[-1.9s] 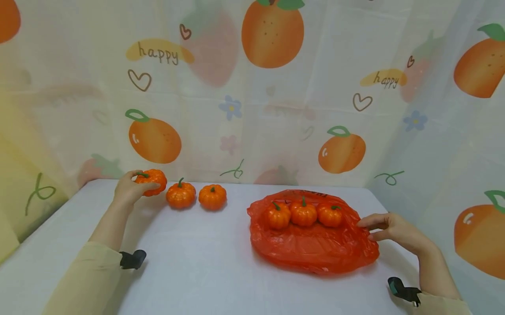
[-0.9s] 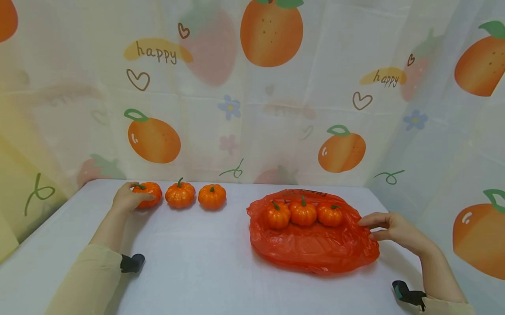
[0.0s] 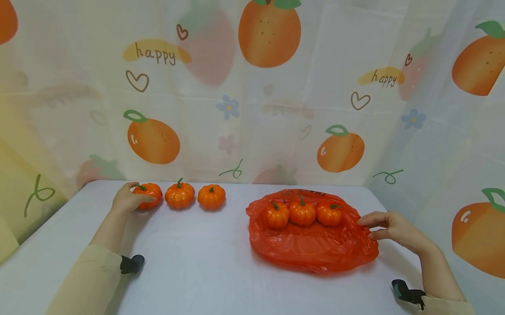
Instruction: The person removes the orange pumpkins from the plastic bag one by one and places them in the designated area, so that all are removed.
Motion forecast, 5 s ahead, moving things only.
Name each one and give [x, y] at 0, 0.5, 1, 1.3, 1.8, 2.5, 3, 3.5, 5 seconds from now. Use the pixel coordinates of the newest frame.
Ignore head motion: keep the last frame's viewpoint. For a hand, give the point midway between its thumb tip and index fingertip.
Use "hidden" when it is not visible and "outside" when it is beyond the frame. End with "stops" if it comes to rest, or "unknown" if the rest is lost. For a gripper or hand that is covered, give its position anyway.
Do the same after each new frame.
left hand: [140, 191] [138, 187] [143, 180] [153, 175] [161, 173] [219, 170] [253, 181] [275, 189] [283, 204]

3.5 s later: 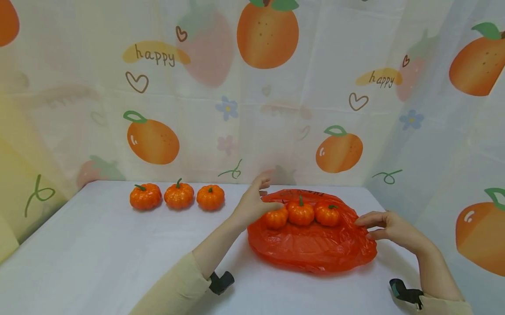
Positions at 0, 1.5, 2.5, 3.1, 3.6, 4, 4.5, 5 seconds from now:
left hand: [273, 189] [282, 204] [280, 206] [278, 207] [276, 210] stops

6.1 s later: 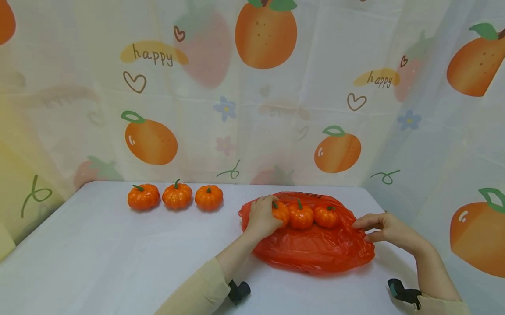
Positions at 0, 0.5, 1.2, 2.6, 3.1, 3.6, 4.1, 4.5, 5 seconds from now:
small orange pumpkin: [277, 214] [278, 212] [279, 207] [235, 194] [223, 200] [216, 206] [212, 211] [210, 214] [207, 218]
left hand: [276, 210] [277, 209] [276, 204] [232, 191] [220, 198] [212, 203] [208, 209] [207, 213] [204, 219]

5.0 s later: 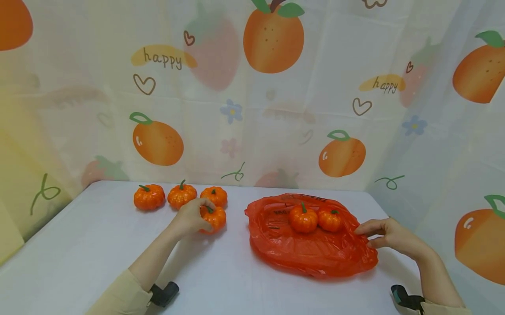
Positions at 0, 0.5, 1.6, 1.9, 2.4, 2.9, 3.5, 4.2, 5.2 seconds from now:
left hand: [209, 220] [209, 221] [210, 217] [211, 214] [213, 208] [234, 192] [286, 204] [298, 208] [297, 212]

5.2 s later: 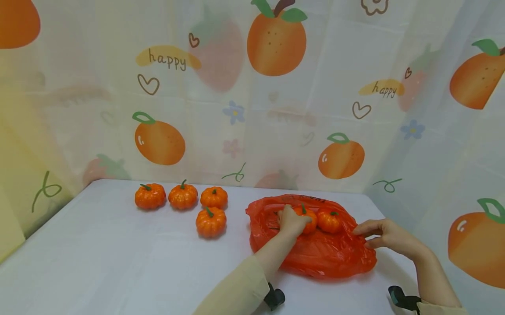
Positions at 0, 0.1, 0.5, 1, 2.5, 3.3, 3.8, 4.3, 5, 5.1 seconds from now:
small orange pumpkin: [303, 220] [303, 220] [303, 220] [303, 220] [304, 220] [304, 215] [295, 209] [277, 197] [243, 183] [238, 183]
left hand: [296, 213] [296, 212] [296, 211] [296, 213] [297, 216] [296, 212] [288, 206] [271, 195] [237, 181] [232, 181]

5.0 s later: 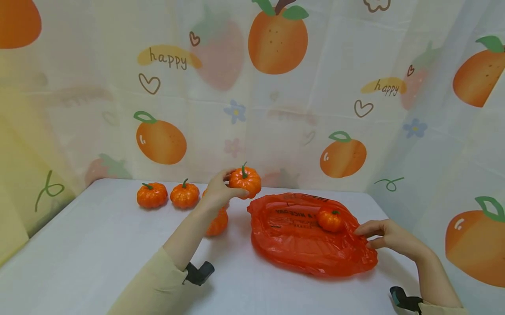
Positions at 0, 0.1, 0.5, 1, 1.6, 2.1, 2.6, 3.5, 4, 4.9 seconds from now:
small orange pumpkin: [245, 182] [239, 182] [218, 184] [198, 187] [187, 196] [181, 204] [179, 212] [177, 217] stops
left hand: [239, 180] [233, 180] [212, 181] [192, 182] [182, 193] [174, 201] [171, 209] [169, 215] [168, 214] [166, 211]

